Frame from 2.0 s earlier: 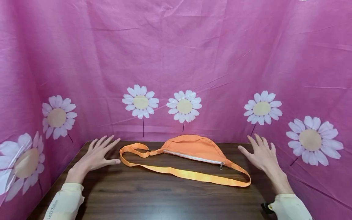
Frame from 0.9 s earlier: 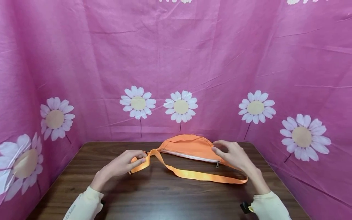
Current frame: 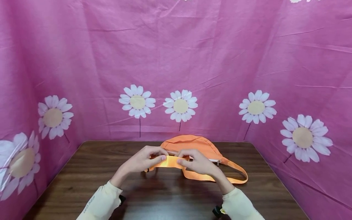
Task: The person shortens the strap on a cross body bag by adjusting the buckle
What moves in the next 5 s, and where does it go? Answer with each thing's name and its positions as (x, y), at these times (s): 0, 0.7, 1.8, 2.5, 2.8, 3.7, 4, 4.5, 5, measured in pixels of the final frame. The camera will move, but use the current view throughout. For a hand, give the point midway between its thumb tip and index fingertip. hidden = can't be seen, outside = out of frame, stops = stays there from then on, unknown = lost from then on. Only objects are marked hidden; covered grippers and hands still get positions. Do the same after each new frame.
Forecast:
left hand: (170, 160) (167, 154) (177, 162) (178, 163) (177, 161) (175, 160) (176, 161) (176, 161) (176, 158)
right hand: (181, 164) (200, 146) (181, 162) (178, 162) (180, 161) stops

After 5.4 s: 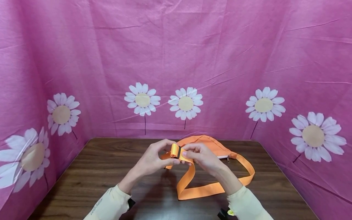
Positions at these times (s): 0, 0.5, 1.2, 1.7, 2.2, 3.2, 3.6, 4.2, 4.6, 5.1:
orange cross body bag with strap: (203, 142) (202, 141) (203, 141) (203, 141) (204, 141) (203, 142) (204, 143) (204, 143) (205, 142) (193, 156)
left hand: (182, 156) (179, 152) (178, 151) (180, 154) (182, 156) (182, 155) (184, 160) (186, 162) (185, 161) (182, 159)
right hand: (184, 156) (187, 155) (188, 154) (187, 154) (186, 154) (187, 155) (184, 157) (187, 157) (191, 154) (203, 146)

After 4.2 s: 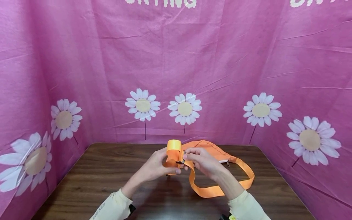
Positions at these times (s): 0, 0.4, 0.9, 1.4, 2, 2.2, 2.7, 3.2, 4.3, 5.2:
orange cross body bag with strap: (202, 146) (204, 145) (192, 159) (193, 159) (194, 158) (194, 158) (196, 157) (201, 147) stops
left hand: (185, 165) (184, 164) (181, 162) (177, 160) (172, 158) (173, 159) (180, 156) (186, 163) (185, 162) (181, 159)
right hand: (186, 160) (190, 156) (201, 149) (204, 146) (209, 144) (207, 146) (195, 159) (188, 164) (187, 161) (190, 160)

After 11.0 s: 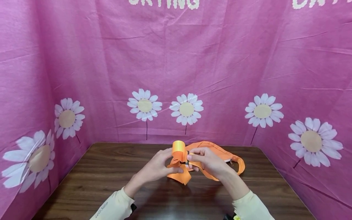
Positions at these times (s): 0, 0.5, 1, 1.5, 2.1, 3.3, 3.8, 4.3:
orange cross body bag with strap: (204, 147) (198, 160) (198, 158) (201, 158) (201, 160) (202, 150) (203, 149) (203, 148)
left hand: (188, 165) (185, 164) (180, 161) (177, 161) (182, 160) (185, 160) (186, 163) (184, 159)
right hand: (191, 162) (198, 153) (208, 145) (214, 143) (202, 151) (193, 159) (188, 161) (193, 159)

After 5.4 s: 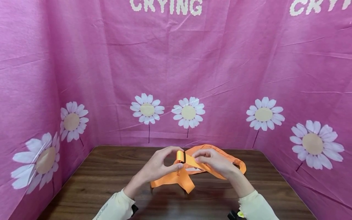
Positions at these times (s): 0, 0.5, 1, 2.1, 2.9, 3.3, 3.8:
orange cross body bag with strap: (206, 149) (206, 149) (207, 149) (207, 150) (207, 150) (199, 160) (198, 160)

